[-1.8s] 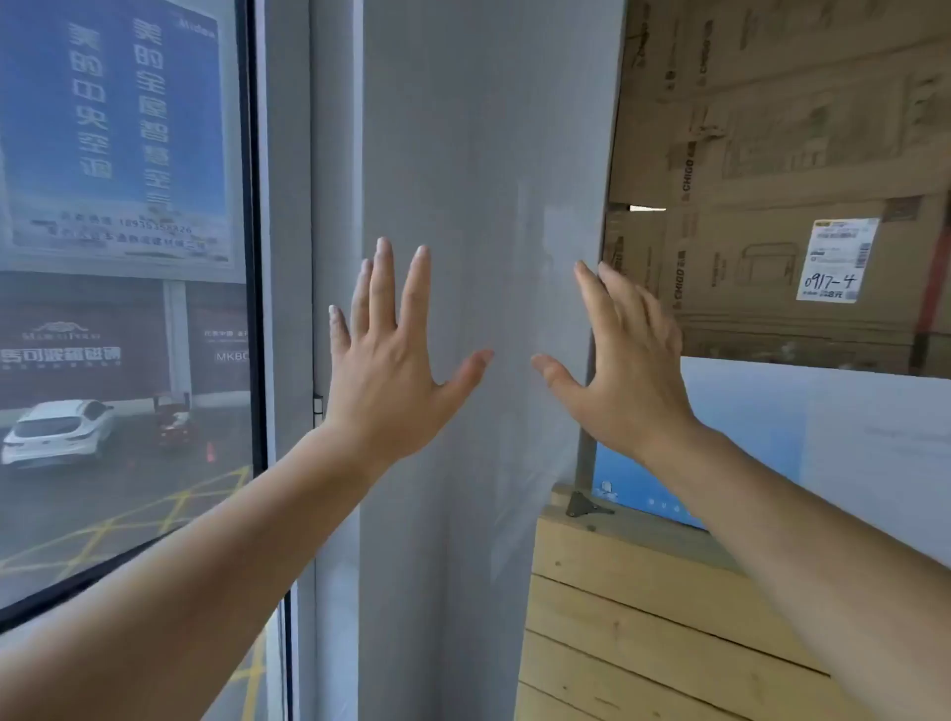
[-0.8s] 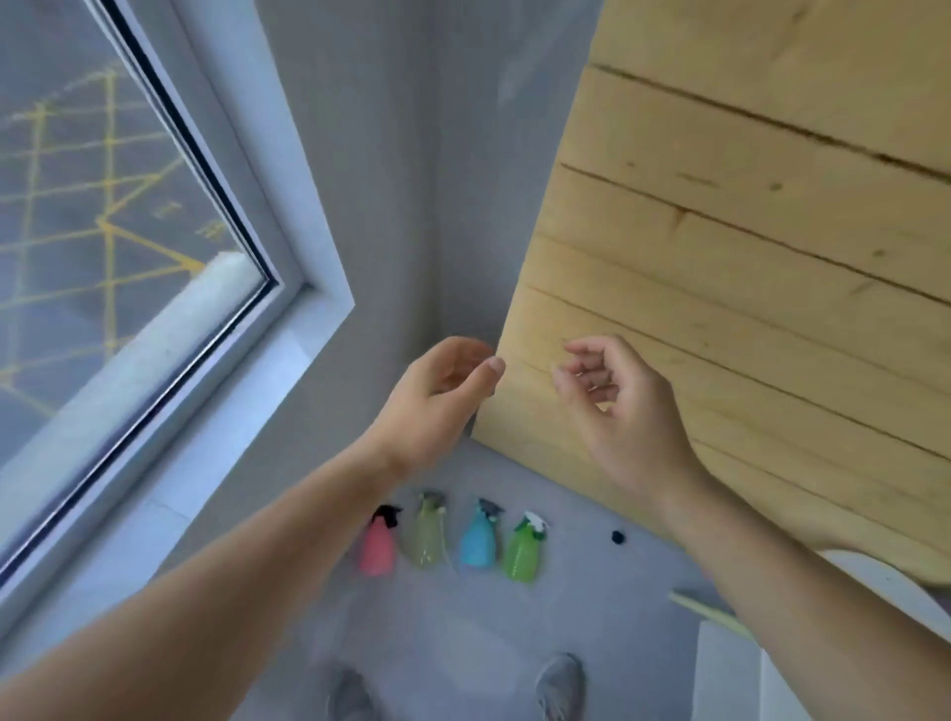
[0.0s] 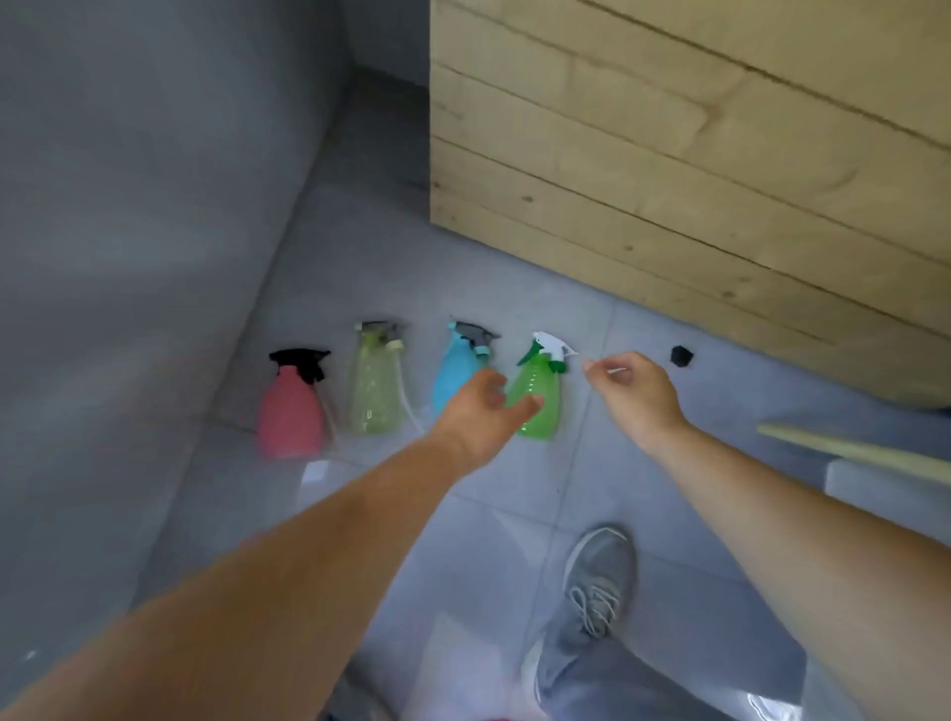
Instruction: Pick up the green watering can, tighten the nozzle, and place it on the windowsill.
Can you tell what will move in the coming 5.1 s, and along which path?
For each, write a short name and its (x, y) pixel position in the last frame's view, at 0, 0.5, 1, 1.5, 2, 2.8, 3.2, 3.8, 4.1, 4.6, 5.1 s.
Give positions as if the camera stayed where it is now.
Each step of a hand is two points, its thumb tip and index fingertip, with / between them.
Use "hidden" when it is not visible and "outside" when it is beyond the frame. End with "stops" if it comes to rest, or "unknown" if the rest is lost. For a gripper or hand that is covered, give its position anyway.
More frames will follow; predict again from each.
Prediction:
green ribbed bottle: (536, 398) (542, 385) (544, 390) (562, 420) (453, 610) outside outside outside outside outside outside
white and green spray nozzle: (551, 348) (547, 347) (547, 346) (566, 300) (816, 104) (745, 366) (469, 486) (495, 538) (532, 507) (543, 528) (536, 532)
left hand: (541, 398)/(509, 386) (567, 398)/(529, 374) (569, 398)/(528, 389) (583, 406)/(545, 383) (503, 577)/(446, 478) (438, 695)/(384, 537) outside/(426, 579) outside/(450, 659) outside/(451, 632) outside/(443, 626) outside/(436, 604)
right hand: (584, 359)/(595, 370) (555, 345)/(572, 338) (544, 355)/(555, 354) (567, 299)/(580, 302) (832, 150)/(805, 180) (777, 425)/(760, 449) (456, 573)/(444, 482) (462, 627)/(417, 544) (450, 611)/(438, 495) (436, 601)/(439, 508) (470, 591)/(432, 508)

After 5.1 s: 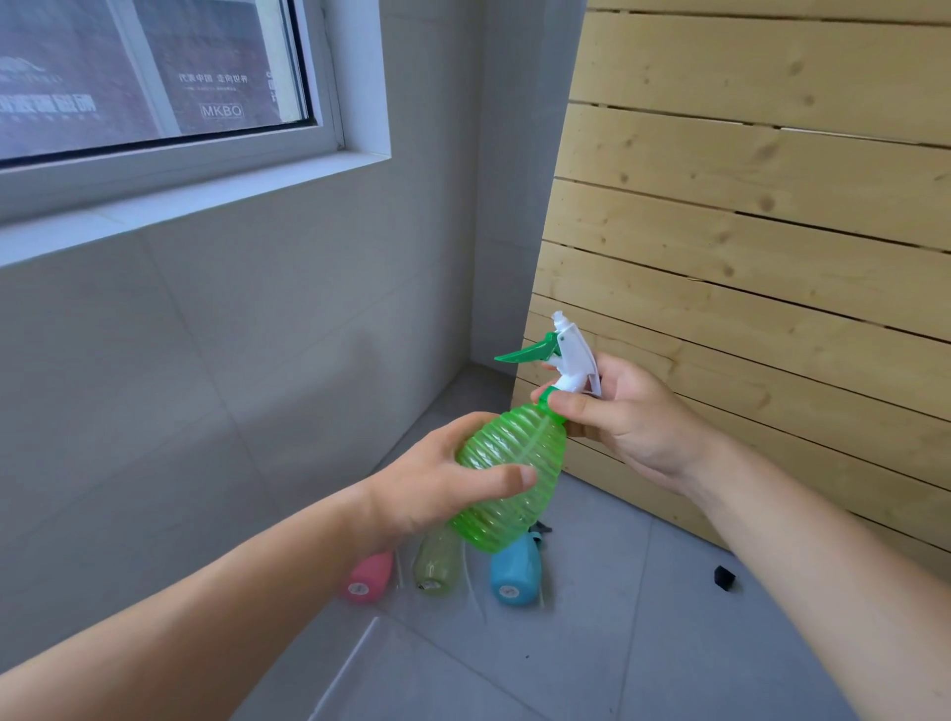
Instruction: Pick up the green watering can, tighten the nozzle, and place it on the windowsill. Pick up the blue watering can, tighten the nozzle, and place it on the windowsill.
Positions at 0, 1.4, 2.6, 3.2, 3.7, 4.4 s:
green ribbed bottle: (510, 476) (485, 402) (273, 116) stops
white and green spray nozzle: (571, 354) (504, 277) outside (225, 4) stops
left hand: (529, 473)/(527, 437) (513, 391)/(493, 367) (279, 107)/(258, 99) (264, 101)/(203, 94) (441, 317)/(410, 320) (538, 541)/(501, 535)
right hand: (547, 396)/(536, 366) (528, 373)/(514, 374) (285, 104)/(294, 90) (298, 116)/(316, 98) (486, 330)/(483, 340) (525, 513)/(537, 520)

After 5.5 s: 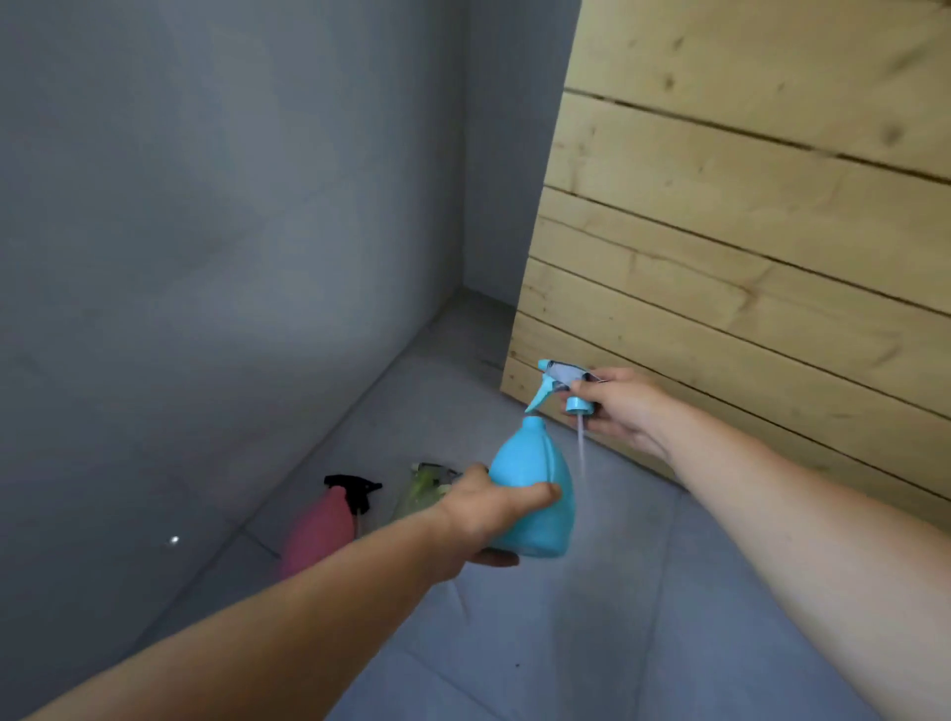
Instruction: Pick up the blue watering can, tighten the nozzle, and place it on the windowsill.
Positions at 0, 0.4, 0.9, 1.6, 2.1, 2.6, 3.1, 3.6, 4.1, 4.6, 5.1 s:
blue bottle: (532, 491) (419, 543) (333, 646) (366, 644) (379, 526) (399, 448) (433, 423) (451, 432) (476, 486) (422, 399) outside
gray and blue spray nozzle: (566, 378) outside hidden hidden hidden hidden hidden hidden hidden hidden hidden
left hand: (562, 485)/(521, 481) (458, 605)/(430, 483) (399, 707)/(389, 483) (403, 677)/(446, 455) (502, 619)/(419, 352) (356, 304)/(417, 379) (371, 310)/(450, 370) (385, 341)/(464, 392) (491, 535)/(527, 472) (433, 381)/(453, 361) outside
right hand: (570, 387)/(566, 382) (701, 110)/(700, 93) (593, 210)/(570, 187) (550, 368)/(524, 271) (526, 268)/(500, 280) (504, 273)/(482, 280) (562, 258)/(535, 258) (572, 247)/(533, 258) (572, 224)/(510, 250) (507, 219)/(476, 224) outside

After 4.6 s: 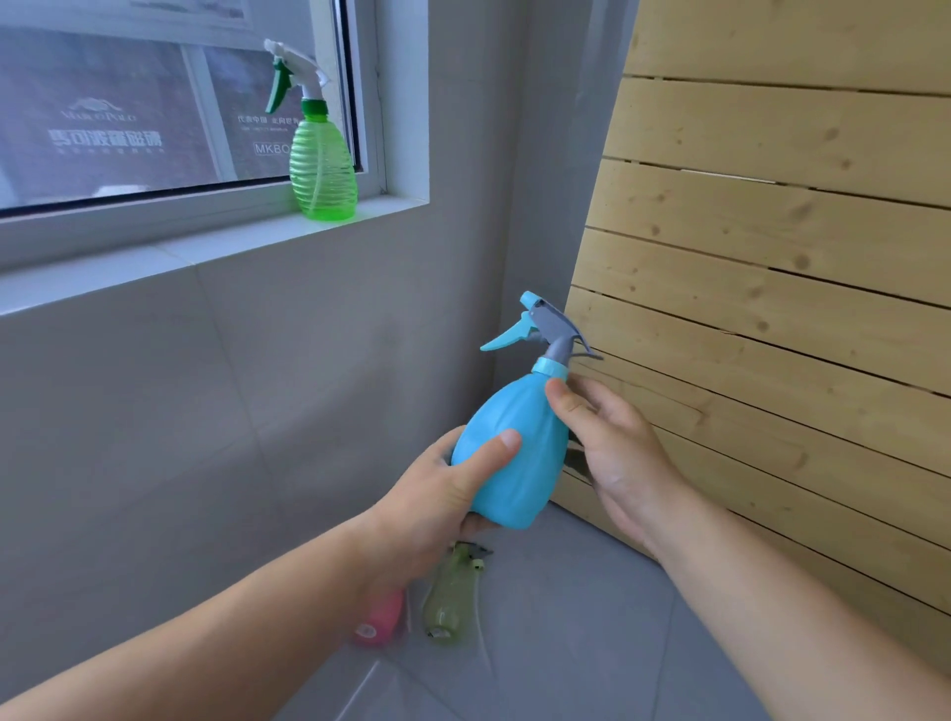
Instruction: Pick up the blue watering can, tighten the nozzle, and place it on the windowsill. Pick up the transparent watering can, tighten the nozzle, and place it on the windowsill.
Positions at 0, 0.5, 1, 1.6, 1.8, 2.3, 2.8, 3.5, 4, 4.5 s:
blue bottle: (513, 449) (372, 313) (241, 181) (231, 183) (229, 182) (222, 177) stops
gray and blue spray nozzle: (550, 326) (339, 153) (177, 29) (165, 46) stops
transparent yellowish bottle: (450, 601) (450, 601) (450, 601) (450, 601) (450, 601) (450, 601) (450, 601) (458, 588) (453, 605) (465, 585)
gray and pale green spray nozzle: (473, 553) (473, 553) (473, 553) (473, 553) (473, 553) (473, 553) (473, 553) (473, 553) (467, 557) (482, 536)
left hand: (527, 435)/(522, 436) (341, 314)/(345, 285) (202, 158)/(195, 144) (198, 155)/(180, 141) (204, 164)/(175, 144) (241, 201)/(200, 198) (438, 487)/(412, 484) (466, 578)/(439, 574) (465, 587)/(438, 597) (479, 574)/(455, 581)
right hand: (548, 385)/(535, 383) (356, 326)/(395, 254) (230, 173)/(243, 110) (230, 177)/(242, 126) (240, 183)/(261, 132) (346, 273)/(358, 245) (471, 478)/(475, 478) (477, 540)/(489, 537) (466, 549)/(480, 557) (477, 533)/(487, 533)

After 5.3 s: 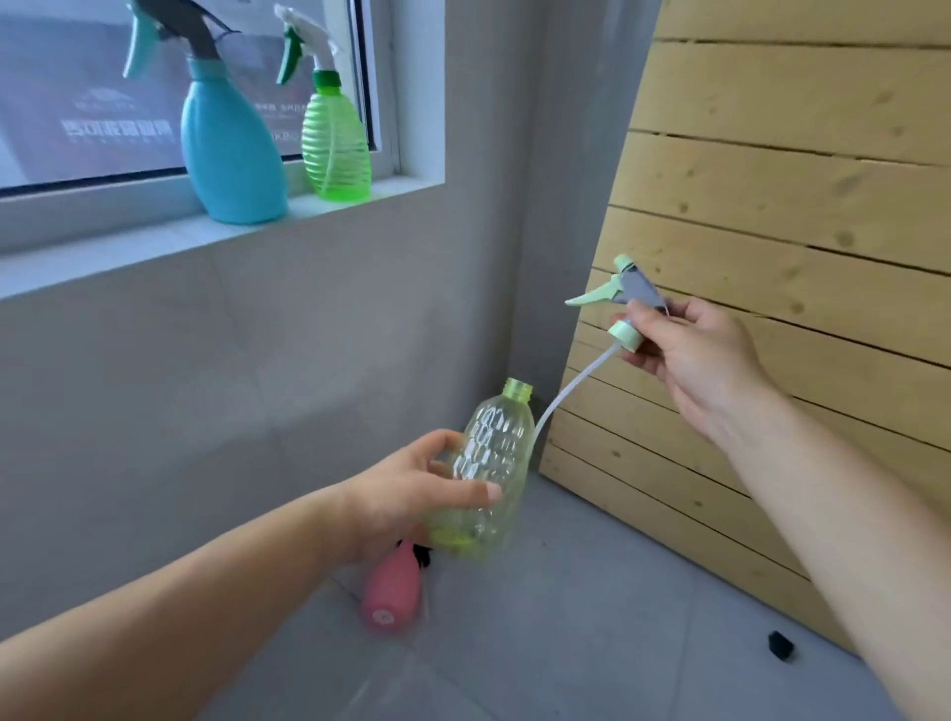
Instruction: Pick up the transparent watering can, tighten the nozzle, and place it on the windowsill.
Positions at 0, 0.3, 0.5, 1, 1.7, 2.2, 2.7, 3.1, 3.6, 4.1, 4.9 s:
transparent yellowish bottle: (484, 470) (483, 498) (481, 496) (517, 482) (507, 496) (515, 490) (513, 493) (513, 496) (518, 479) (514, 469) (403, 313)
gray and pale green spray nozzle: (633, 291) (730, 222) (752, 231) (611, 318) (579, 354) (587, 340) (587, 350) (589, 356) (583, 333) (578, 324) (380, 143)
left hand: (497, 506)/(486, 469) (495, 537)/(480, 482) (495, 531)/(474, 471) (527, 516)/(520, 466) (516, 515)/(527, 471) (531, 500)/(533, 464) (524, 503)/(530, 463) (524, 507)/(529, 466) (533, 493)/(529, 450) (533, 485)/(521, 459) (396, 308)/(404, 300)
right hand: (630, 305)/(634, 305) (724, 237)/(727, 242) (743, 242)/(736, 249) (606, 342)/(615, 331) (569, 394)/(555, 367) (564, 377)/(555, 354) (557, 386)/(555, 364) (550, 384)/(555, 374) (565, 374)/(560, 359) (566, 369)/(557, 358) (446, 348)/(431, 300)

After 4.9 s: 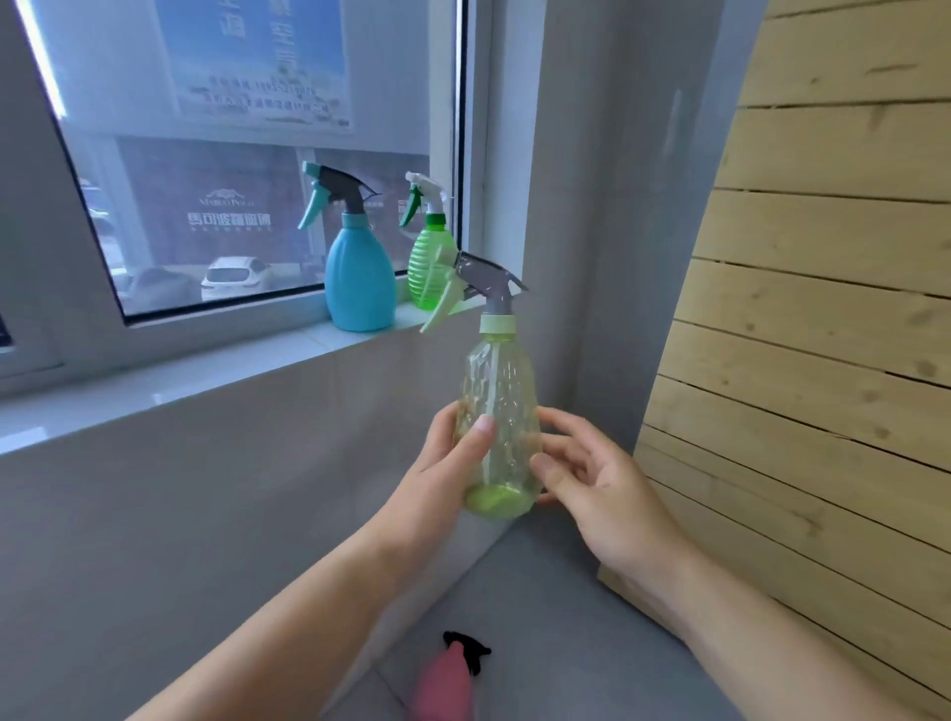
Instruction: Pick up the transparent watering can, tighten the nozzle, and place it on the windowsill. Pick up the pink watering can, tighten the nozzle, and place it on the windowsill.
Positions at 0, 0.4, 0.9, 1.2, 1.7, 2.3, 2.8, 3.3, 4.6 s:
transparent yellowish bottle: (499, 425) (316, 303) (263, 289) (269, 283) (262, 291) stops
gray and pale green spray nozzle: (481, 278) (292, 153) (252, 160) (257, 157) (249, 169) (249, 169) hidden hidden hidden
pink bottle: (444, 687) (444, 687) (444, 687) (444, 687) (444, 687) (444, 687) (444, 687) (442, 682) (489, 562)
black spray nozzle: (468, 648) (468, 648) (468, 648) (468, 648) (468, 648) (468, 648) (468, 648) (462, 649) (597, 436)
left hand: (496, 422)/(497, 410) (301, 300)/(300, 287) (245, 284)/(242, 269) (251, 283)/(240, 276) (240, 287)/(163, 253) (428, 531)/(406, 535) (446, 651)/(415, 646) (456, 673)/(425, 684) (499, 581)/(491, 546)
right hand: (534, 458)/(523, 414) (322, 306)/(330, 271) (268, 291)/(277, 266) (272, 295)/(275, 266) (310, 306)/(328, 286) (477, 523)/(478, 530) (480, 627)/(491, 627) (463, 634)/(481, 631) (593, 444)/(598, 448)

